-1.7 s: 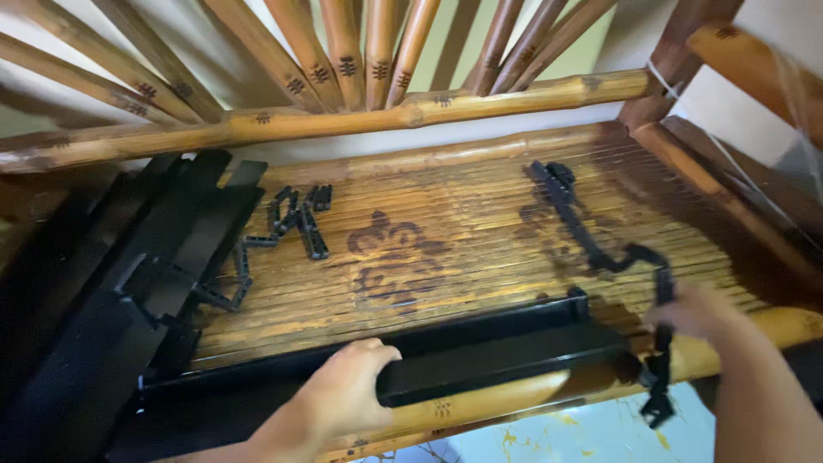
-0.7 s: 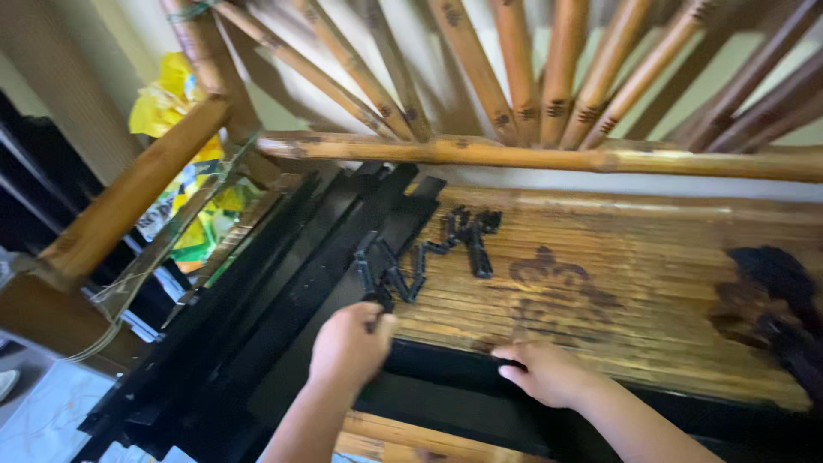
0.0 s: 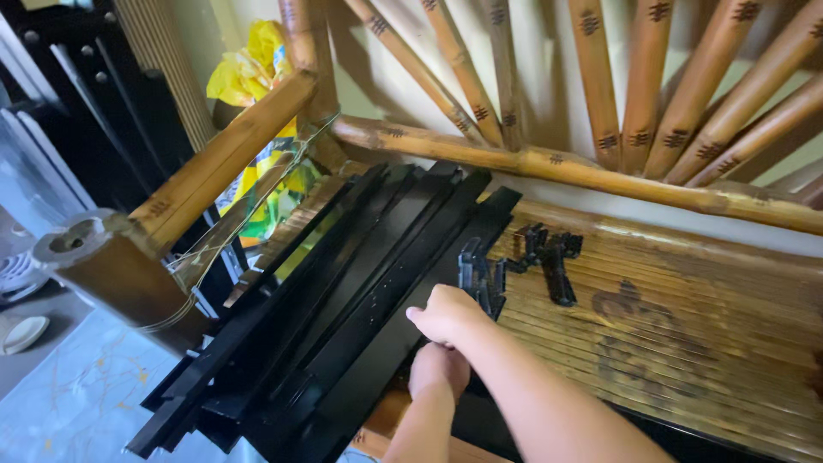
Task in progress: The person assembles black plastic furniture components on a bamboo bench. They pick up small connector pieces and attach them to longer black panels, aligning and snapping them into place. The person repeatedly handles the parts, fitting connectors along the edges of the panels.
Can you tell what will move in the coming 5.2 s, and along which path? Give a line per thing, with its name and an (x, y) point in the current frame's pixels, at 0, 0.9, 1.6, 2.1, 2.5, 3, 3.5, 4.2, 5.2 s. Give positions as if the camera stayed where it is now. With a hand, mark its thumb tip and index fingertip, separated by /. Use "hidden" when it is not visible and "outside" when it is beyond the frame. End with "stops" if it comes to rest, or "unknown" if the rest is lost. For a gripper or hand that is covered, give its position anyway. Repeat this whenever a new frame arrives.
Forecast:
long black plastic slat: (396, 334) (384, 311) (575, 345) (688, 378) (672, 420) (681, 414) (718, 363) (708, 403) (687, 386)
joined black panel assembly: (649, 440) (615, 430) (678, 461) stops
left hand: (459, 342)/(453, 354) (470, 336)/(459, 351) (455, 334)/(459, 343) (452, 324)/(454, 330) (442, 311)/(439, 329) (459, 313)/(456, 328) (466, 328)/(467, 327) (465, 324)/(469, 326) (474, 313)/(477, 311)
right hand: (408, 314)/(435, 308) (397, 255)/(467, 240) (553, 308)/(568, 293) (726, 411)/(654, 374) (746, 447)/(714, 418) (547, 393)/(540, 319) (630, 352)/(642, 310) (589, 382)/(625, 370) (583, 355)/(620, 366)

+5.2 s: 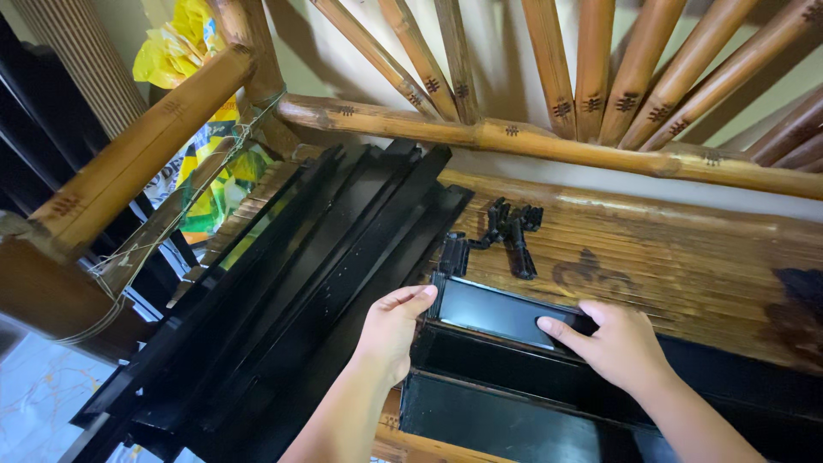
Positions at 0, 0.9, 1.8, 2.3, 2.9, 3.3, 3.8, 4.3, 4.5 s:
long black plastic slat: (643, 350) (642, 382) (644, 393) (647, 375) (633, 373) (638, 377) (648, 349) (655, 318) (661, 322)
black plastic connector chain: (455, 251) (463, 257) (470, 263) (466, 266) (463, 261) (462, 253) stops
left hand: (433, 290)/(437, 289) (447, 282)/(453, 291) (434, 296)/(450, 306) (432, 306)/(445, 323) (434, 311)/(448, 319) (444, 311)/(458, 313) (440, 302)/(455, 308) (441, 297)/(454, 300) (443, 295)/(454, 297)
right hand: (543, 326)/(581, 335) (520, 358)/(545, 360) (512, 357)/(545, 366) (496, 377)/(517, 381) (550, 350)/(555, 341) (563, 360)/(565, 348) (569, 322)/(554, 307) (569, 343)/(572, 280) (562, 351)/(562, 276)

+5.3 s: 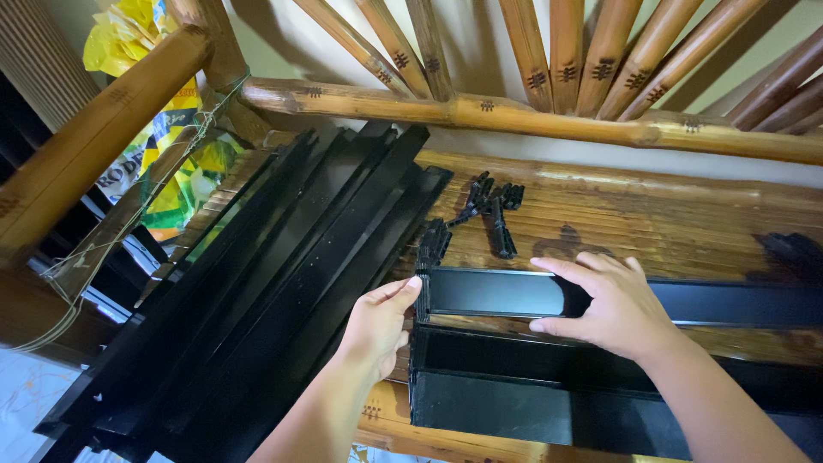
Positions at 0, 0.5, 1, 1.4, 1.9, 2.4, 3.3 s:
left hand: (418, 279)/(433, 283) (414, 279)/(430, 282) (415, 278)/(432, 281) (416, 279)/(431, 283) (425, 290)/(432, 305) (423, 288)/(434, 303) (419, 288)/(430, 294)
right hand: (530, 330)/(531, 255) (529, 336)/(528, 260) (530, 336)/(527, 261) (529, 337)/(525, 263) (532, 340)/(530, 269) (532, 345)/(531, 283) (535, 339)/(536, 270)

